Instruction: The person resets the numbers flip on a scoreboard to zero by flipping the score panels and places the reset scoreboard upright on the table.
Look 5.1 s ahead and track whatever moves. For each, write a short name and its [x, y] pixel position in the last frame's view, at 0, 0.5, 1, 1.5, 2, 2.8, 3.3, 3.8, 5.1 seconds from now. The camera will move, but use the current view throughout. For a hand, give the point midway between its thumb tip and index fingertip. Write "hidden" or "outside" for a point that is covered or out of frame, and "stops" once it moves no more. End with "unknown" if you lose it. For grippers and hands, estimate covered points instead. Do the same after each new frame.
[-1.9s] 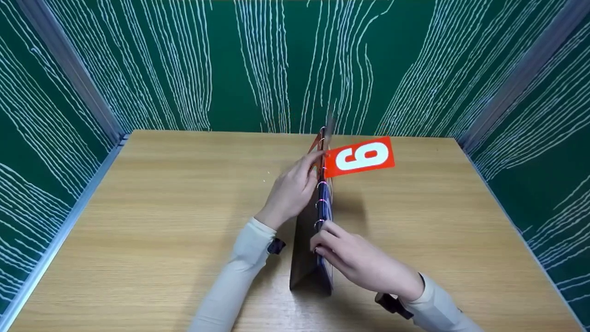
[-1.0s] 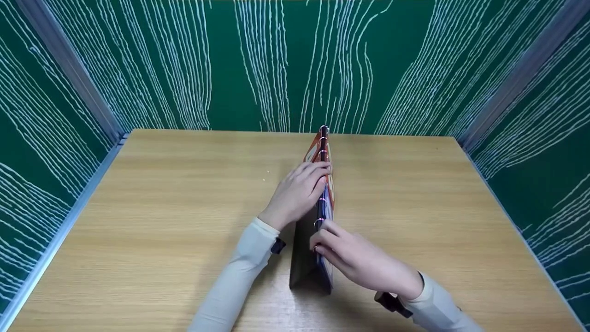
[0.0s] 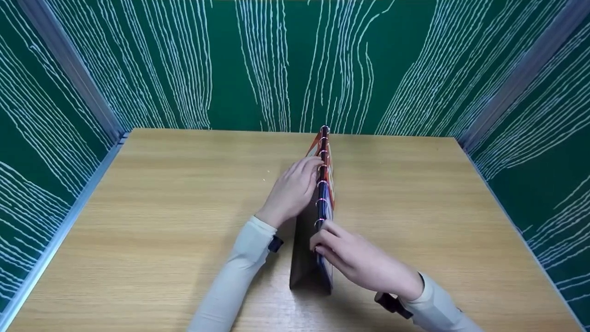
red number 8 flip card: hidden [312, 178] [312, 178] [311, 180] [310, 180] [309, 177] [308, 175] [304, 175] [292, 161]
left hand: [332, 165] [323, 173] [319, 188] [319, 193] [314, 190] [309, 185] [307, 179] [303, 189] [279, 163]

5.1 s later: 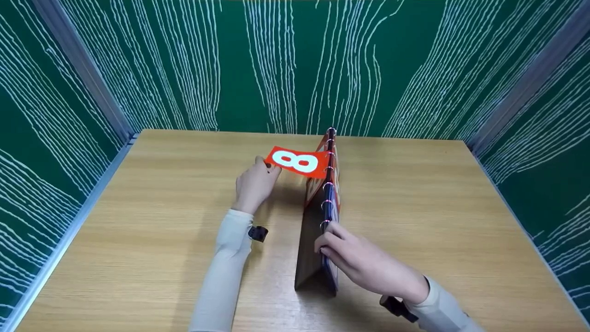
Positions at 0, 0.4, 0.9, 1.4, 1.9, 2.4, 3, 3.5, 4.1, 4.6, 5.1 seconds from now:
red number 8 flip card: [298, 162] [298, 157] [309, 143] [354, 147] [337, 187] stops
left hand: [285, 165] [302, 163] [320, 156] [340, 167] [343, 172] [341, 171] [331, 173] [325, 184] stops

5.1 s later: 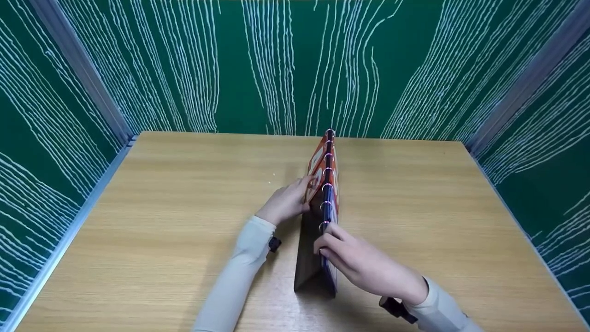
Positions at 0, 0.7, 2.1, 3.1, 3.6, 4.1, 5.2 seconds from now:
red number 9 flip card: [314, 183] [313, 178] [305, 175] [296, 159] [300, 151] [322, 141] [341, 186]
left hand: [325, 189] [318, 183] [295, 184] [286, 155] [306, 154] [330, 159] [342, 178]

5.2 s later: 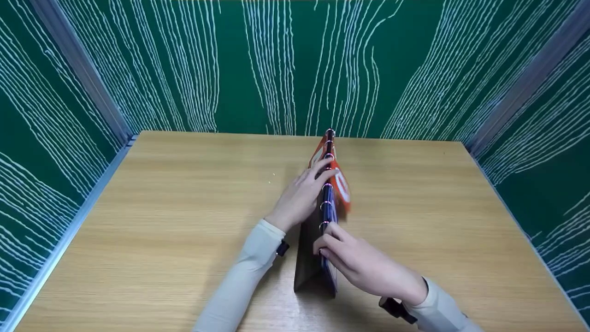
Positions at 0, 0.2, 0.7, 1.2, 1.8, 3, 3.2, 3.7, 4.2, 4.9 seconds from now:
red number 4 flip card: [318, 152] [318, 152] [318, 152] [318, 152] [316, 157] [318, 155] [317, 155] [316, 152] [311, 147] [305, 138]
left hand: [343, 178] [341, 174] [338, 173] [321, 164] [322, 175] [322, 170] [323, 169] [316, 168] [304, 163] [293, 150]

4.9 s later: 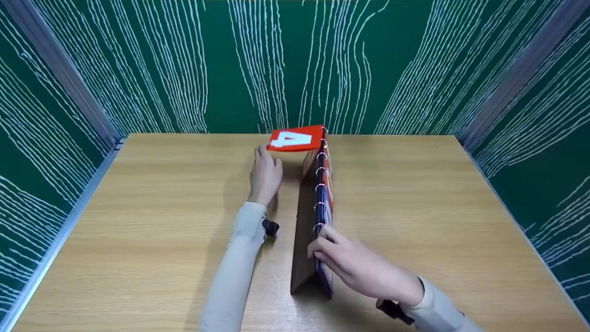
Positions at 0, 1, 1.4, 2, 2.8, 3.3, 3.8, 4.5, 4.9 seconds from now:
red number 4 flip card: [296, 139] [298, 125] [306, 117] [321, 110] [350, 116] [336, 110] [320, 109] [354, 121] [332, 161]
left hand: [285, 149] [288, 132] [310, 135] [333, 139] [345, 152] [345, 152] [341, 143] [349, 147] [349, 150]

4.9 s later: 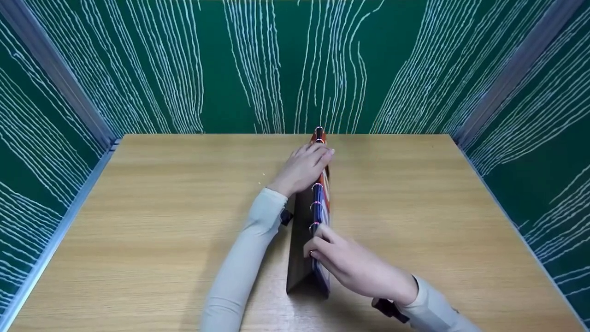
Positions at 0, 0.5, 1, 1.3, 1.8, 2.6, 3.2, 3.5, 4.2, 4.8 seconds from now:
left hand: [345, 150] [342, 147] [339, 147] [338, 147] [326, 142] [317, 157] [314, 158] stops

